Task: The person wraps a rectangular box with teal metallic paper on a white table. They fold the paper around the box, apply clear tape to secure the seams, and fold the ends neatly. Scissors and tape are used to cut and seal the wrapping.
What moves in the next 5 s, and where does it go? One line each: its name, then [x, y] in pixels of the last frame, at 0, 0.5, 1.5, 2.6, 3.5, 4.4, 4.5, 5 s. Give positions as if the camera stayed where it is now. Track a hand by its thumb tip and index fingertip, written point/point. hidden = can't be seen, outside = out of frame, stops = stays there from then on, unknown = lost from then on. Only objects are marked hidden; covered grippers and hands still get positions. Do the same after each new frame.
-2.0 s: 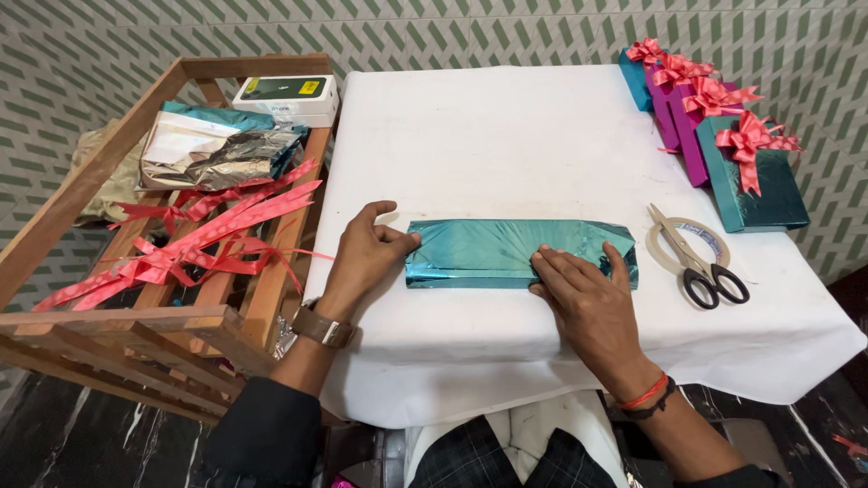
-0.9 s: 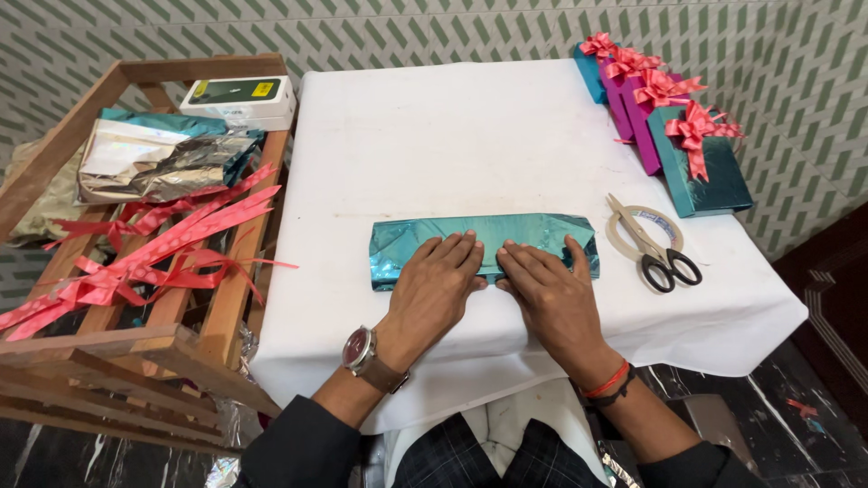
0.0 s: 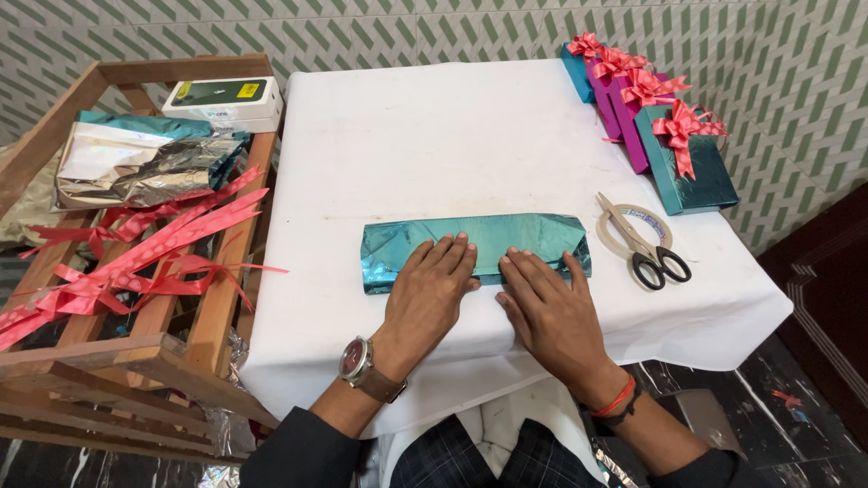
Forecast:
left hand: [475, 280]/[472, 246] [475, 280]/[472, 246] [475, 282]/[471, 246] [373, 258]/[343, 224] [370, 258]/[348, 229] [461, 285]/[459, 250] [457, 285]/[456, 253] [452, 287]/[454, 257]
right hand: [502, 297]/[505, 259] [596, 233]/[601, 214] [489, 298]/[491, 255] [495, 282]/[488, 260] [494, 282]/[490, 260] [494, 283]/[488, 258] [494, 281]/[489, 258] [583, 233]/[600, 199]

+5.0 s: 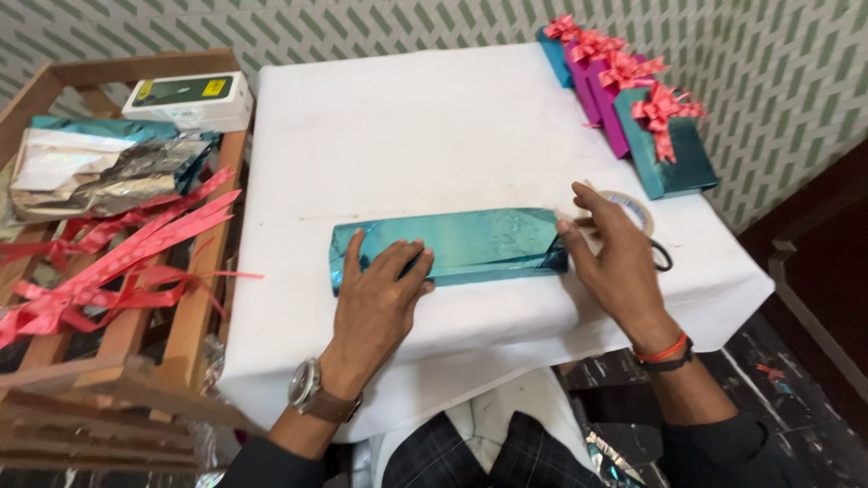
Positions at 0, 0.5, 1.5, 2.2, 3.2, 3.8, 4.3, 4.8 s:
box wrapped in teal metallic paper: [449, 249] [450, 245] [446, 234] [441, 233] [441, 236] [442, 233] [437, 232] [436, 232]
black-handled scissors: [643, 247] [643, 247] [643, 247] [633, 219] [540, 273] [539, 270] [563, 269] [607, 248]
roll of clear tape: [620, 218] [620, 218] [620, 218] [620, 218] [523, 221] [513, 232] [514, 248] [514, 248]
left hand: [429, 285]/[430, 254] [432, 279]/[431, 247] [464, 255]/[461, 237] [470, 259]/[455, 240] [472, 251]/[458, 209] [454, 246]/[456, 244] [452, 252]/[457, 244] [452, 254]/[457, 239]
right hand: [559, 224]/[575, 188] [491, 271]/[484, 247] [550, 239]/[561, 215] [621, 213]/[634, 199] [540, 278]/[523, 244] [537, 280]/[524, 254] [551, 278]/[540, 257] [600, 209]/[568, 221]

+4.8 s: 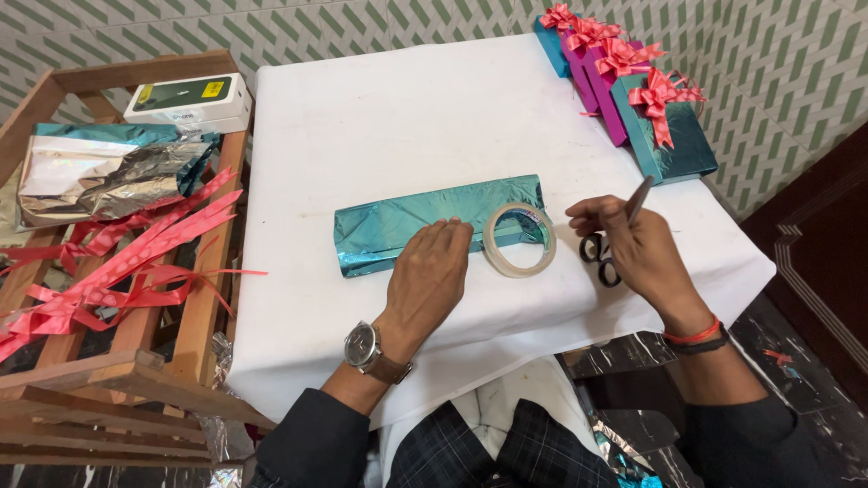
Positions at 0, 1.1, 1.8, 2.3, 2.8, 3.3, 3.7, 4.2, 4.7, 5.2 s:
black-handled scissors: [613, 236] [588, 214] [527, 284] [520, 282] [546, 283] [571, 237] [642, 210] [629, 226] [651, 221] [637, 220]
roll of clear tape: [519, 240] [519, 240] [519, 240] [519, 240] [517, 241] [546, 231] [622, 212] [626, 204] stops
left hand: [457, 247]/[462, 232] [454, 246]/[463, 231] [450, 248]/[463, 231] [450, 249]/[464, 229] [461, 243]/[462, 230] [498, 263]/[465, 231] [491, 257]/[463, 234] [480, 252]/[464, 239] [471, 250]/[465, 240] [471, 250]/[464, 234]
right hand: [605, 199]/[573, 212] [588, 227]/[581, 185] [562, 246]/[503, 238] [546, 252]/[501, 241] [514, 290]/[510, 262] [543, 264]/[548, 248] [610, 235]/[628, 197] [600, 253]/[633, 212] [615, 243]/[647, 190] [630, 229]/[615, 192]

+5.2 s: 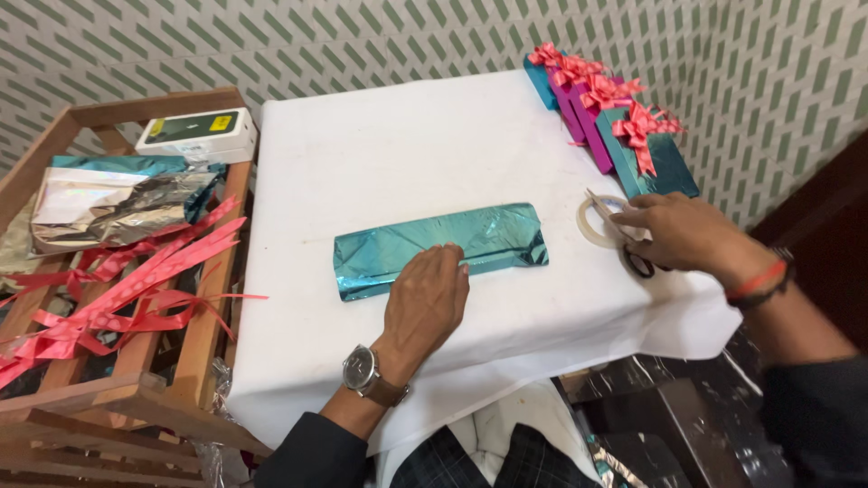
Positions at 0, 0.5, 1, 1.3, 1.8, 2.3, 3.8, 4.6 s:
left hand: [465, 270]/[458, 255] [461, 269]/[455, 251] [470, 272]/[457, 254] [472, 274]/[457, 256] [470, 273]/[457, 256] [470, 276]/[455, 258] [446, 276]/[435, 241] [445, 279]/[435, 268]
right hand: [619, 249]/[604, 214] [486, 266]/[473, 241] [483, 274]/[476, 257] [486, 269]/[480, 261] [486, 273]/[478, 265] [508, 233]/[504, 230] [456, 268]/[449, 251] [457, 265]/[453, 254]

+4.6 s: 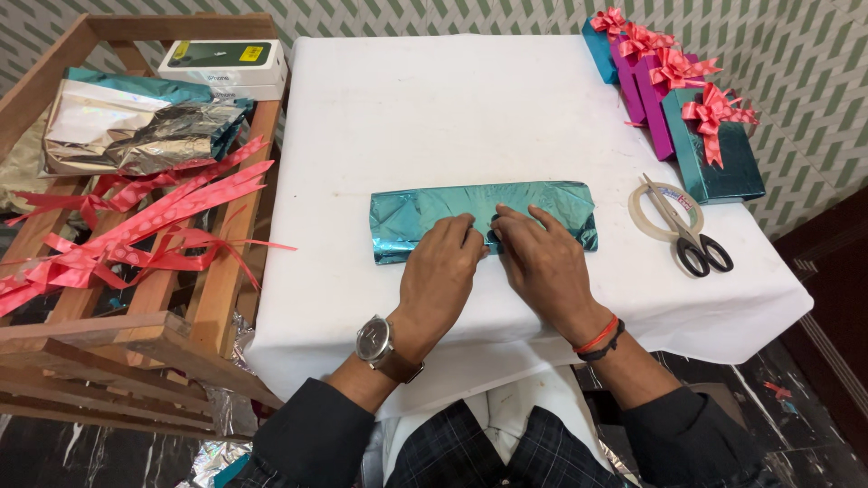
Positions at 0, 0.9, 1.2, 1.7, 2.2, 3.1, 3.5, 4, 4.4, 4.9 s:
right hand: [500, 239]/[499, 227] [506, 251]/[504, 227] [507, 253]/[501, 230] [500, 254]/[498, 234] [486, 260]/[489, 228] [500, 256]/[500, 243] [505, 258]/[493, 228] [504, 263]/[491, 236] [516, 261]/[508, 240] [496, 260]/[487, 169]

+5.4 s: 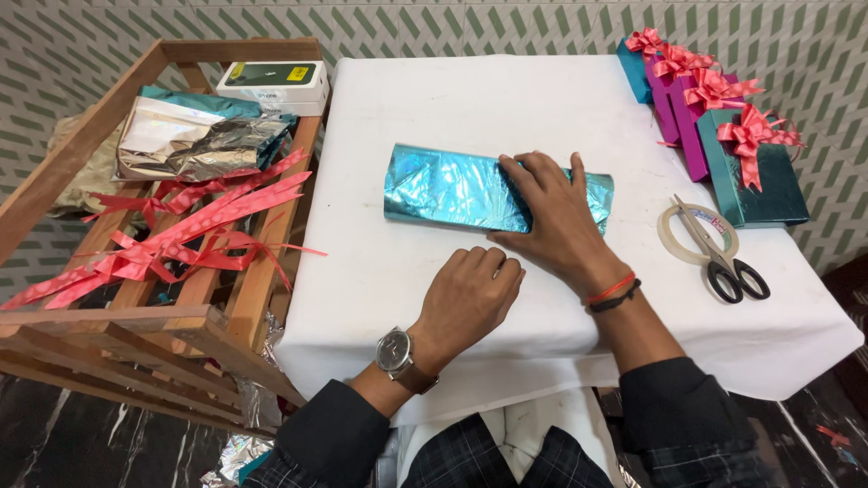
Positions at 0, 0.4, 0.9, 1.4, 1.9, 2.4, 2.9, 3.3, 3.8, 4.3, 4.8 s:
box wrapped in teal metallic paper: [498, 192] [522, 132] [626, 130] [554, 201] [535, 194] [547, 186] [519, 162] [498, 152] [488, 147] [486, 154] [484, 154]
left hand: [518, 276]/[503, 279] [521, 276]/[506, 273] [550, 208]/[527, 156] [534, 207]/[539, 141] [546, 223]/[501, 120] [495, 184]/[520, 150] [483, 179]/[503, 156] [478, 174]/[491, 146] [474, 172]/[484, 145] [482, 166]/[493, 151] [479, 166]/[491, 150]
right hand: [494, 246]/[503, 161] [524, 192]/[609, 130] [549, 187]/[677, 132] [528, 202]/[594, 129] [526, 213]/[548, 138] [537, 193]/[556, 157] [582, 177]/[605, 142] [608, 179]/[612, 148] [600, 174]/[597, 161] [573, 190]/[560, 186] [607, 177]/[596, 157]

